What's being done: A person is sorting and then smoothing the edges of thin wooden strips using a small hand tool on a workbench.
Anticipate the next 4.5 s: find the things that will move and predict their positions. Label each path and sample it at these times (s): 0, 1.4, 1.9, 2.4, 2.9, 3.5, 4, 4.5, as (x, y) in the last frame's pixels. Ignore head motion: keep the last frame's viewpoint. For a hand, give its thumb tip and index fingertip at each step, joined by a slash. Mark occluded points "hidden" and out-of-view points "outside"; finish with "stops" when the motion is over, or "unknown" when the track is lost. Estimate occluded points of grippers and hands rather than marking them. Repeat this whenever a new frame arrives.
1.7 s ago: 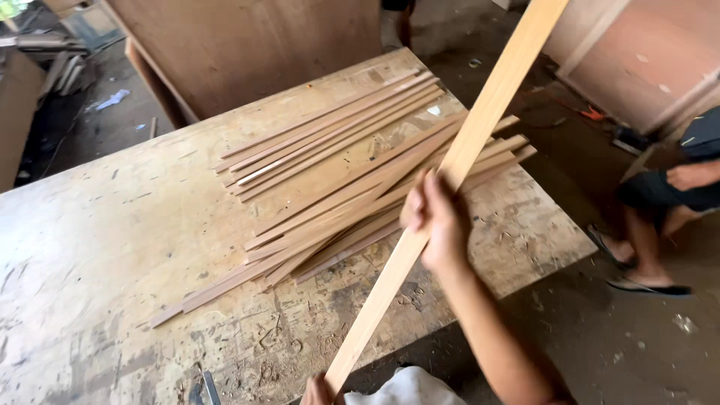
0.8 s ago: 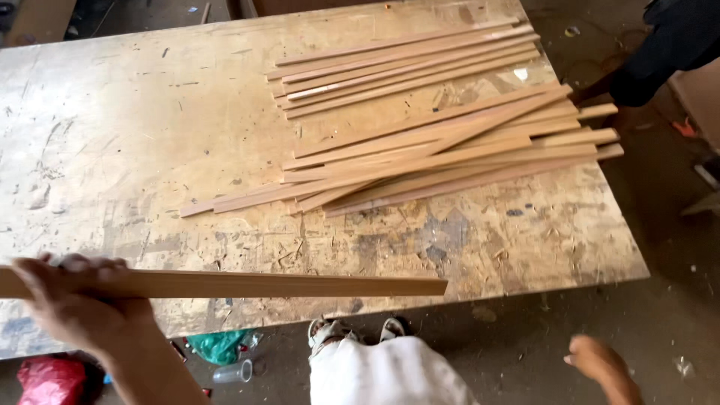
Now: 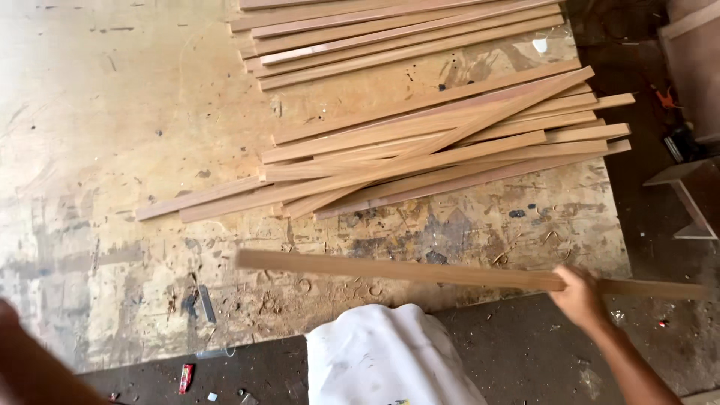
thin wooden strip: (472, 276) (395, 124) stops
thin wooden strip: (411, 27) (422, 29) (397, 41) (482, 279) (453, 283) (463, 286) stops
small metal scraper blade: (207, 304) (207, 304) (207, 304) (207, 304) (207, 304) (207, 304) (210, 293) (300, 282)
left hand: outside/(8, 291) (345, 65)/(339, 46) (337, 60)/(328, 69) (360, 319)/(355, 300) (362, 313)/(378, 292) (326, 310)/(330, 292) (217, 300)/(211, 309) (307, 299)/(295, 291)

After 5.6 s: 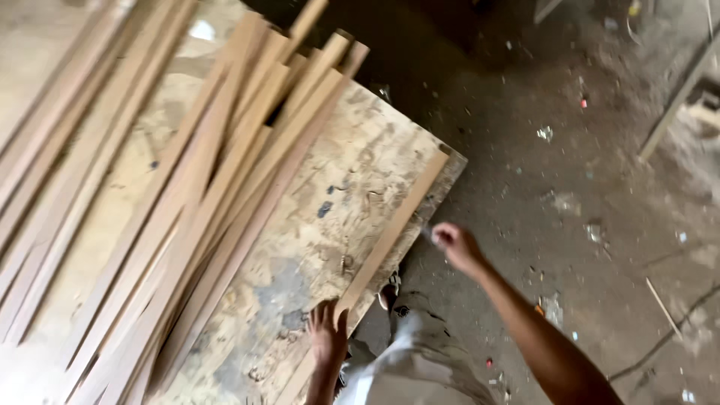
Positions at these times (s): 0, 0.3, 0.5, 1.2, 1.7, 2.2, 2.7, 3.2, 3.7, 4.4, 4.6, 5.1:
thin wooden strip: (351, 295) (378, 267) (384, 255) stops
small metal scraper blade: (431, 234) (463, 160) (451, 154) (449, 153) (449, 154) (449, 152) (449, 152) (449, 157) (457, 151) (447, 154) (448, 154) (440, 158)
left hand: (343, 315)/(335, 302) (377, 273)/(378, 250) (385, 268)/(380, 246) stops
right hand: (434, 240)/(430, 241) (467, 167)/(465, 162) (457, 159)/(454, 151) (456, 160)/(453, 149) (456, 161)/(452, 150) (455, 157)/(451, 149) (458, 155)/(450, 147) (458, 161)/(450, 153) (462, 158)/(459, 148) (456, 161)/(452, 148) (457, 162)/(453, 148) (447, 161)/(444, 151)

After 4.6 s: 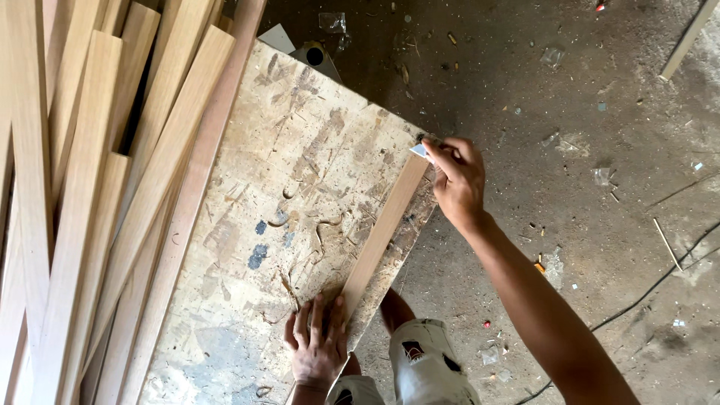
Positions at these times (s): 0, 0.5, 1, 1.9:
thin wooden strip: (350, 297) (346, 303) (339, 314) (342, 314)
small metal scraper blade: (422, 152) (410, 166) (395, 194) (410, 171)
right hand: (437, 156)/(429, 141) (422, 162)/(415, 154) (411, 190)/(400, 185) (424, 170)/(413, 163)

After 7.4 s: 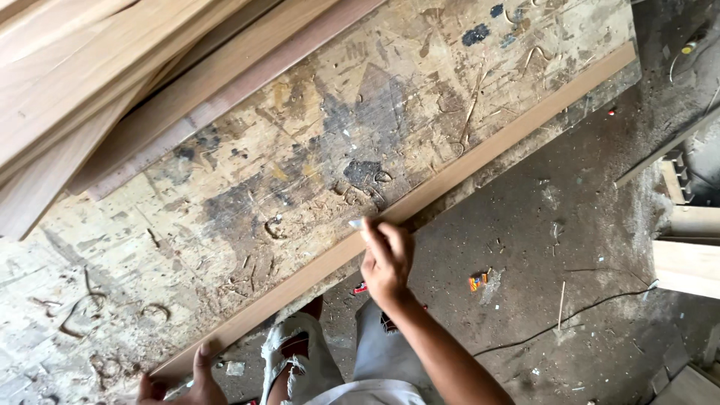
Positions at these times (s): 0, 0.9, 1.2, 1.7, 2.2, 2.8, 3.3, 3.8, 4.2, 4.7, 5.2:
small metal scraper blade: (359, 225) (405, 193) (426, 188) (416, 197) (381, 224) (356, 238) (338, 247) (388, 210) (343, 245) (424, 242) (406, 284)
left hand: (205, 340)/(143, 376) (189, 351)/(144, 375) (180, 360)/(144, 377) (178, 361)/(145, 377) (181, 361)/(145, 378) stops
right hand: (375, 231)/(370, 219) (418, 205)/(418, 188) (432, 193)/(431, 182) (424, 207)/(423, 192) (395, 229)/(390, 218) (373, 243)/(372, 232) (356, 251)/(355, 239) (403, 218)/(400, 204) (358, 248)/(355, 236) (433, 262)/(429, 238) (417, 301)/(419, 273)

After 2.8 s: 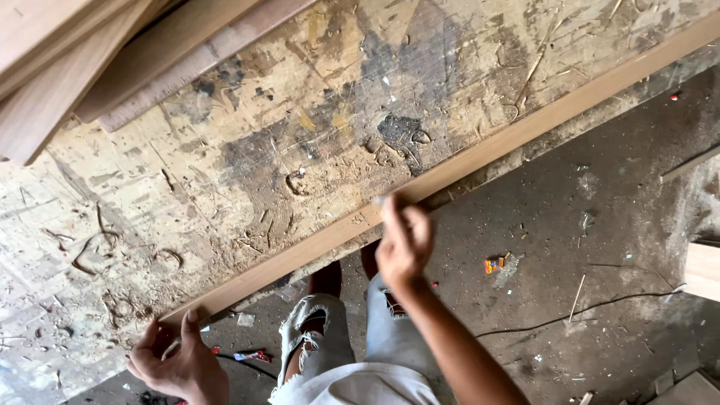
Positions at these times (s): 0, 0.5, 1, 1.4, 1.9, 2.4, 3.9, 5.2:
thin wooden strip: (422, 188) (421, 186) (414, 192) (417, 190) (420, 184) (423, 179) (416, 194) (392, 203)
small metal scraper blade: (381, 204) (360, 212) (419, 176) (366, 210) (454, 217) (427, 259) (356, 217) (303, 242)
right hand: (398, 211)/(400, 198) (379, 218)/(381, 205) (435, 187)/(435, 170) (381, 215)/(381, 201) (461, 238)/(459, 212) (437, 278)/(443, 250) (367, 235)/(361, 218) (310, 265)/(300, 247)

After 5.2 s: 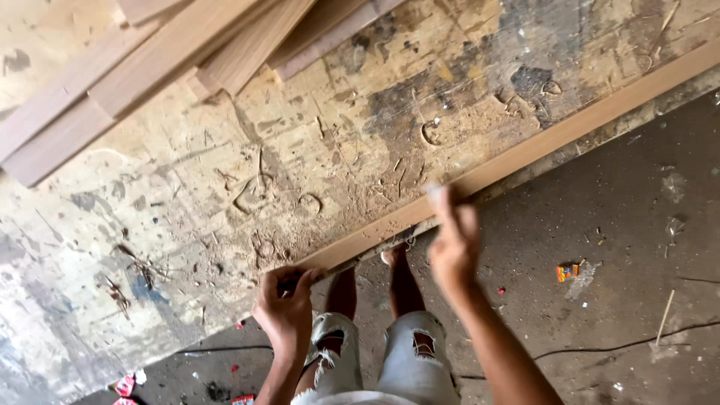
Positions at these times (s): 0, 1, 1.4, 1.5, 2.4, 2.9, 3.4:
thin wooden strip: (540, 144) (516, 156) (508, 161) (512, 157) (502, 164) (489, 177) (488, 181)
small metal scraper blade: (434, 195) (394, 220) (409, 218) (398, 225) (392, 225) (382, 228) (386, 227)
left hand: (315, 274)/(298, 272) (309, 274)/(297, 270) (296, 254)/(297, 249) (342, 213)/(345, 205) (476, 205)/(509, 184) stops
right hand: (436, 221)/(438, 194) (400, 249)/(393, 225) (416, 236)/(415, 215) (407, 241)/(406, 217) (409, 243)/(407, 223) (401, 239)/(398, 222) (404, 242)/(399, 225)

